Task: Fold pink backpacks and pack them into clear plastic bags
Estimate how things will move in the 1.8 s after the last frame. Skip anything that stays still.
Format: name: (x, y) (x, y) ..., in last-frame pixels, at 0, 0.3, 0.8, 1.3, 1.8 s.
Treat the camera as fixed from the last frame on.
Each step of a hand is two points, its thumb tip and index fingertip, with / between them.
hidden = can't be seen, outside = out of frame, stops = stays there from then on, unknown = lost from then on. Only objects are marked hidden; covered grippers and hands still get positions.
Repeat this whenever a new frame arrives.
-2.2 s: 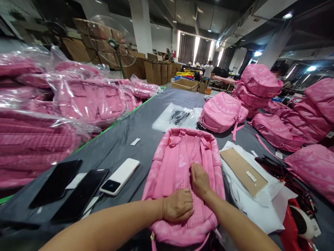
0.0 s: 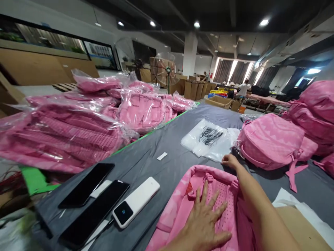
pink backpack: (206, 223) (200, 222) outside hidden hidden
clear plastic bag: (209, 138) (207, 139) (204, 143) (218, 236) outside
left hand: (232, 239)/(229, 201) (233, 238)/(229, 202) (234, 236)/(231, 199) outside/(210, 241) outside
right hand: (219, 162)/(222, 162) (220, 158)/(224, 161) (229, 129)/(232, 135) outside outside

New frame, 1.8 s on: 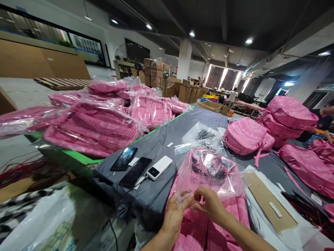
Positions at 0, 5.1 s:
clear plastic bag: (208, 171) (206, 196)
left hand: (195, 194)/(191, 192) (147, 218)/(156, 204)
right hand: (189, 207)/(193, 203) outside/(260, 223)

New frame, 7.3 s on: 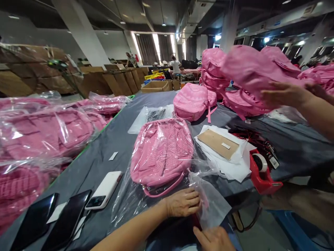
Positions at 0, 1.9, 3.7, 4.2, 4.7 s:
pink backpack: (162, 153) (162, 153) (168, 157) (166, 159) (162, 160)
clear plastic bag: (162, 164) (165, 158) (171, 174) (170, 173) (168, 174)
right hand: (205, 237)/(193, 229) (216, 172)/(215, 163) unknown

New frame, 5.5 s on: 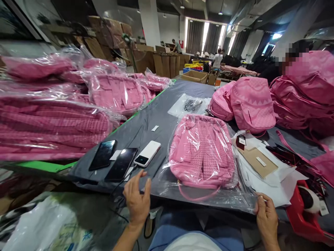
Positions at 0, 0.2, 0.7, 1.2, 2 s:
left hand: (152, 180)/(150, 172) (182, 197)/(184, 182) (184, 187)/(181, 188) (184, 188)/(182, 191) (187, 175)/(180, 180)
right hand: (258, 194)/(254, 193) (261, 195)/(257, 195) (263, 195)/(258, 196) (264, 197)/(259, 196) (253, 185)/(251, 189)

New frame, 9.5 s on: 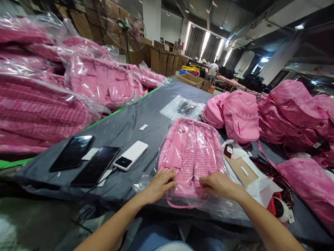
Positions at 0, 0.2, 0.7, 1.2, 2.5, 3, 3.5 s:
right hand: (202, 190)/(204, 191) (202, 187)/(203, 185) (210, 177)/(213, 172) (199, 202)/(195, 187) (292, 231)/(284, 236) outside (257, 214)/(254, 222)

